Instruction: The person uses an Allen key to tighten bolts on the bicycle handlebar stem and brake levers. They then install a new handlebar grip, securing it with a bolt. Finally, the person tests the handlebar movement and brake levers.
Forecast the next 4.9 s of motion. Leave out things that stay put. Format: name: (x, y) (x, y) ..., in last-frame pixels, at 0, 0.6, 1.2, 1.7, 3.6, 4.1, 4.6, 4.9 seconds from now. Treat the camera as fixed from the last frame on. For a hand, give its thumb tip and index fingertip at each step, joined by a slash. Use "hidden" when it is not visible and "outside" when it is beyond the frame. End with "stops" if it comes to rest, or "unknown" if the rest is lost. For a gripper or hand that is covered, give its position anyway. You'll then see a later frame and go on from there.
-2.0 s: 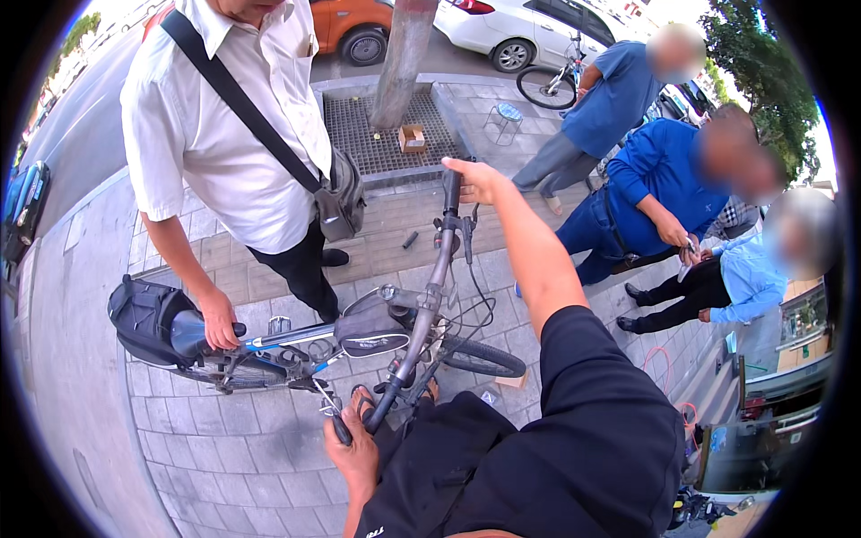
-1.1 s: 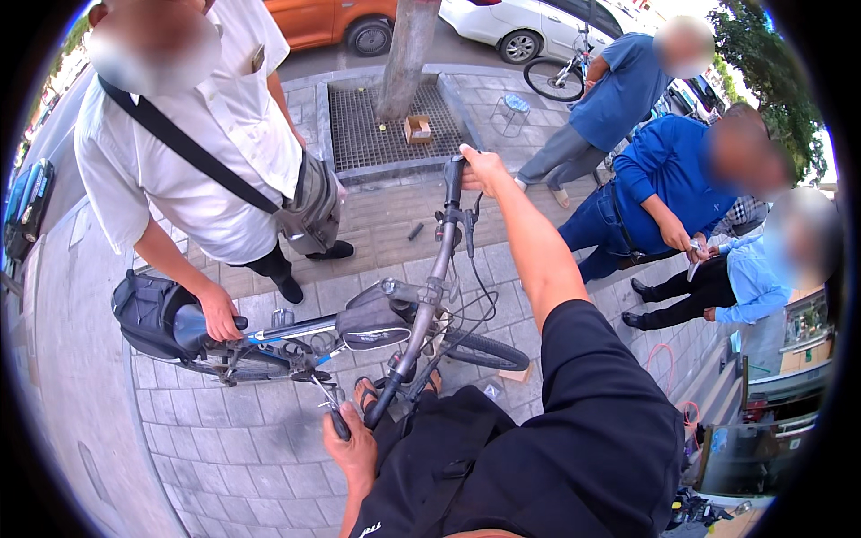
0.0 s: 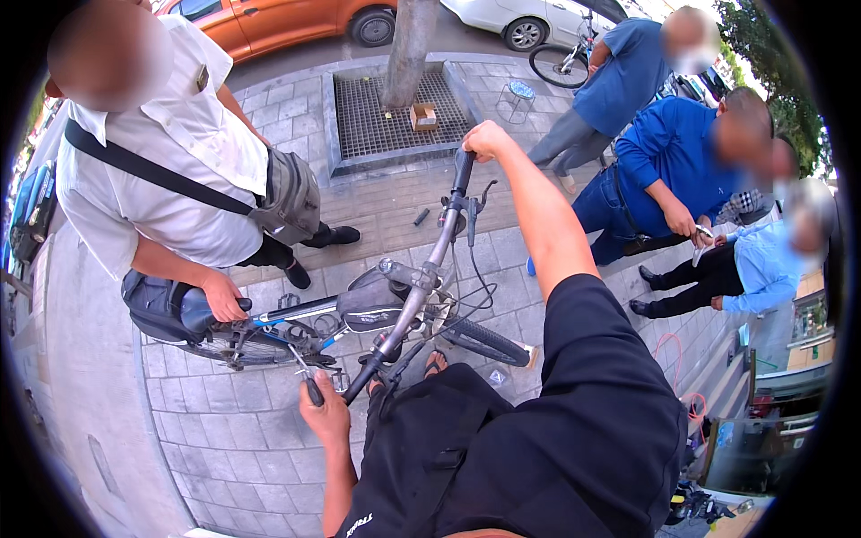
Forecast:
grey bicycle: (383, 316) (364, 318) (368, 318) (367, 329) stops
black-handled hex wrench: (313, 390) (258, 341) (248, 318) (404, 361) (411, 329) (430, 328) (487, 299) (498, 293)
silver Allen key: (300, 362) (271, 326) (246, 291) (420, 324) (457, 304) (444, 288) (453, 292) (442, 292)
left hand: (319, 372)/(327, 393) (268, 327)/(271, 337) (261, 306)/(261, 311) (424, 348)/(424, 354) (435, 318)/(451, 323) (455, 327)/(446, 326) (457, 321)/(454, 321) (444, 306)/(446, 309)
right hand: (465, 147)/(462, 145) (507, 189)/(509, 185) (528, 218)/(533, 216) (542, 248)/(550, 236) (449, 339)/(441, 356) (444, 360)/(454, 334) (502, 313)/(491, 315) (514, 301)/(503, 311)

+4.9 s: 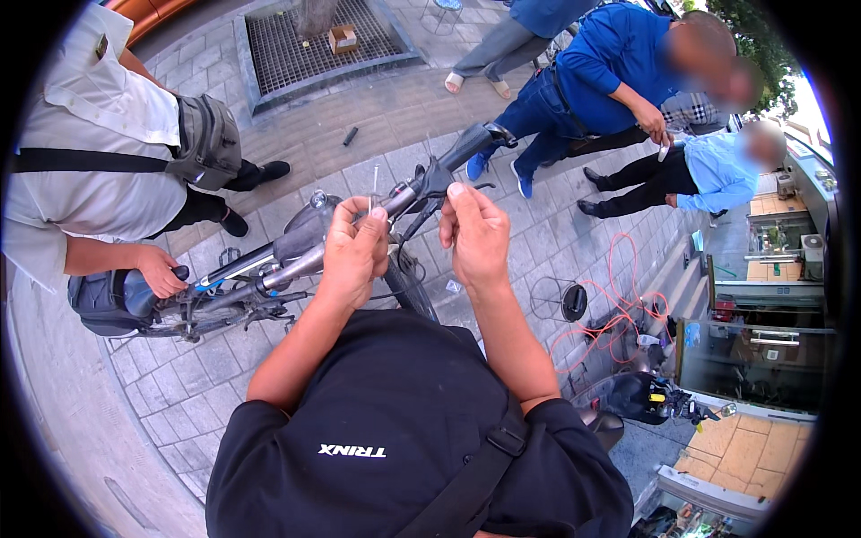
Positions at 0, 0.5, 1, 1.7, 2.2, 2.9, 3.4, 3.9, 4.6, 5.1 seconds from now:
grey bicycle: (303, 262) (303, 262) (303, 262) (320, 249) (320, 245) (313, 243) (310, 241) (306, 245) stops
black-handled hex wrench: (437, 182) (426, 200) (471, 188) (439, 167) hidden hidden hidden hidden hidden hidden
silver Allen key: (374, 191) (375, 167) (347, 156) (411, 153) (399, 161) (400, 162) (398, 162) (396, 165) (399, 167) (398, 173)
left hand: (378, 206)/(382, 210) (397, 173)/(403, 183) (381, 160)/(385, 170) (432, 189)/(423, 163) (425, 191)/(423, 167) (425, 193)/(422, 172) (425, 190)/(423, 172) (423, 192)/(421, 172) stops
right hand: (457, 187)/(445, 201) (443, 208)/(434, 206) (463, 188)/(465, 182) (443, 164)/(454, 152) (434, 185)/(418, 175) (439, 188)/(438, 163) (425, 180)/(432, 160) (434, 181)/(437, 167) (436, 180)/(431, 171) (435, 181)/(441, 172)

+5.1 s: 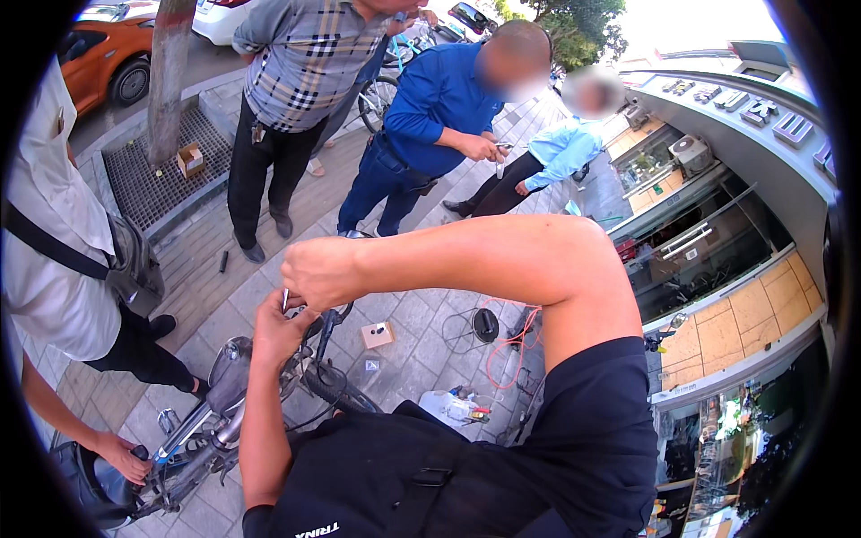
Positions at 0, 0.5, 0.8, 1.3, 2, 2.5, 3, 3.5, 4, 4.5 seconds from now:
grey bicycle: (231, 390) (238, 397) (236, 395) (236, 397) (245, 400) (243, 403) (228, 402) (283, 381) (285, 374) (290, 372)
silver Allen key: (285, 299) (296, 301) (291, 300) (294, 305) (300, 287) (300, 285) (290, 283) hidden hidden hidden
left hand: (317, 311)/(308, 293) (319, 312)/(314, 298) (316, 308)/(314, 299) (319, 311)/(315, 300) (323, 309)/(315, 301) (324, 307)/(311, 297) (314, 306)/(308, 301) (303, 301)/(300, 295) (304, 292)/(300, 284) (308, 300)/(304, 301)
right hand: (320, 297)/(321, 287) (300, 286)/(330, 287) (319, 297)/(311, 284) (321, 292)/(317, 280) (315, 309)/(334, 280) (301, 297)/(338, 282) (300, 301)/(318, 288) (301, 300)/(303, 288) (301, 301)/(289, 288) (296, 304)/(308, 291)

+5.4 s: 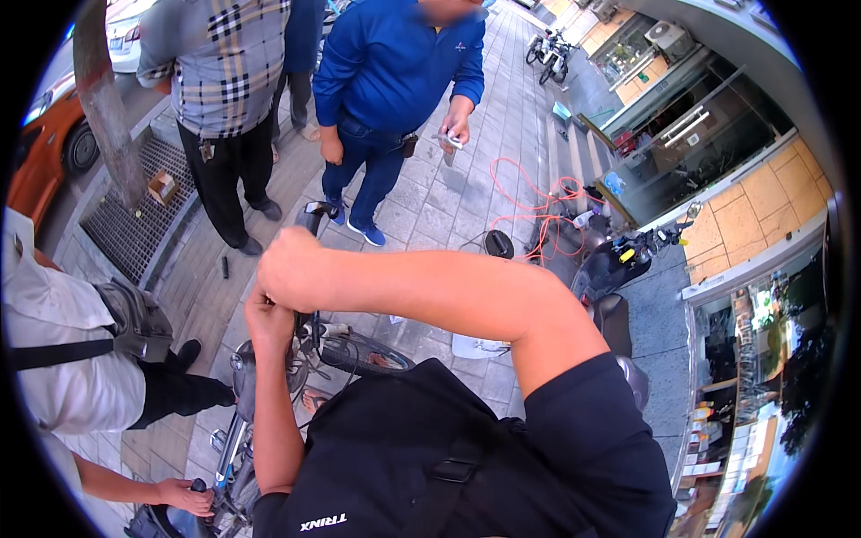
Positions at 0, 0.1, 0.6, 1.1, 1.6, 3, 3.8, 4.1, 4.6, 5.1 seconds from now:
grey bicycle: (293, 370) (295, 365) (300, 377) (316, 346) (321, 344) (312, 365) (315, 353) (303, 360) stops
black-handled hex wrench: hidden hidden (295, 335) (359, 337) (370, 326) (429, 283) (486, 165) (474, 148) (487, 153) (375, 282)
silver Allen key: hidden hidden (261, 297) (249, 314) (246, 321) (268, 287) (249, 295) (245, 316) (256, 340) (325, 268)
left hand: (287, 284)/(285, 278) (287, 286)/(284, 278) (272, 292)/(272, 292) (265, 308)/(258, 307) (259, 312)/(254, 311) (279, 291)/(270, 294) (265, 303)/(262, 310) (251, 318)/(243, 319) (268, 332)/(273, 321) (345, 288)/(364, 272)
right hand: (290, 298)/(288, 286) (295, 294)/(288, 287) (289, 352)/(301, 327) (355, 350)/(364, 345) (365, 346)/(371, 344) (426, 296)/(429, 289) (479, 178)/(468, 183) (467, 152)/(454, 153) (486, 154)/(467, 144) (389, 295)/(369, 272)

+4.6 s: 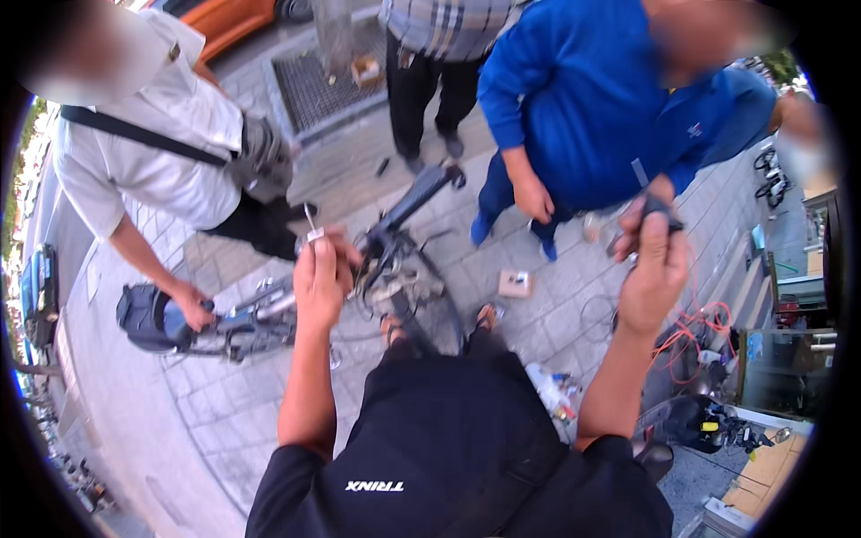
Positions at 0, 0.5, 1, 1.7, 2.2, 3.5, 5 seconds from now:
black-handled hex wrench: (657, 208) (447, 256) (456, 251) hidden hidden (396, 231) (367, 221)
silver Allen key: (312, 226) (407, 208) (411, 208) (421, 234) (426, 251) (390, 166) (346, 158)
silver Allen key: hidden (435, 278) (412, 229) (477, 221) (526, 215) (463, 158) (467, 226)
left hand: (325, 227)/(342, 222) (410, 239)/(446, 239) (426, 228)/(435, 236) (445, 289)/(444, 280) (436, 280)/(435, 267) (391, 171)/(424, 197) (376, 168)/(380, 160)
right hand: (654, 207)/(642, 183) (451, 279)/(447, 242) (449, 265)/(463, 245) (475, 281)/(463, 259) (534, 222)/(519, 215) (473, 172)/(458, 181) (465, 210)/(450, 220)

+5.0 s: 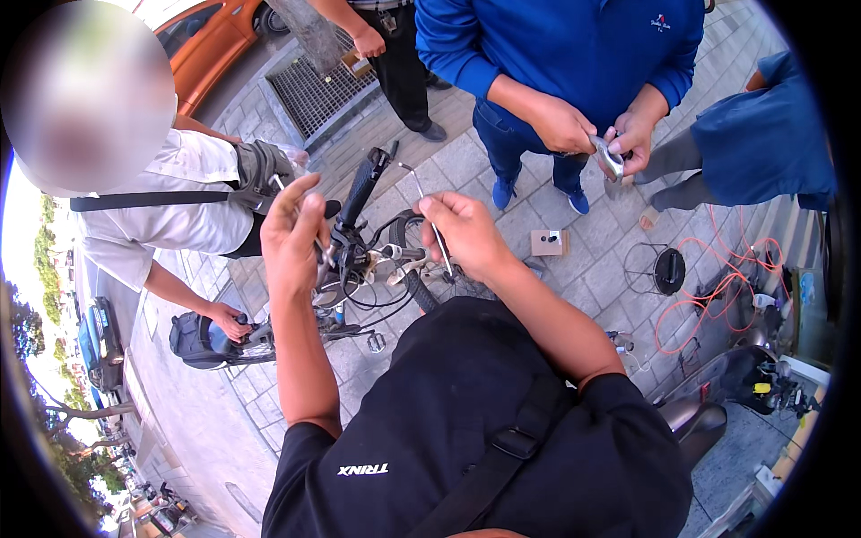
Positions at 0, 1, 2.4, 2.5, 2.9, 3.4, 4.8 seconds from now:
grey bicycle: (336, 289) (345, 281) (296, 306) (298, 309) (290, 314) (293, 323) (301, 293)
black-handled hex wrench: (320, 242) (368, 167) hidden hidden hidden hidden hidden
silver Allen key: (285, 192) (353, 140) (388, 130) (382, 132) (386, 130) (389, 125) (361, 129)
silver Allen key: (430, 218) (395, 216) (476, 150) (469, 146) (473, 128) (436, 121) (406, 168)
left hand: (313, 192)/(321, 181) (393, 167)/(383, 139) (407, 167)/(401, 133) (404, 171)/(395, 137) (406, 168)/(398, 137) (403, 164)/(397, 128) (388, 167)/(383, 138)
right hand: (423, 203)/(413, 215) (397, 197)/(389, 210) (477, 145)/(467, 142) (476, 143)/(468, 141) (478, 116)/(469, 113) (428, 102)/(419, 97) (388, 190)/(381, 198)

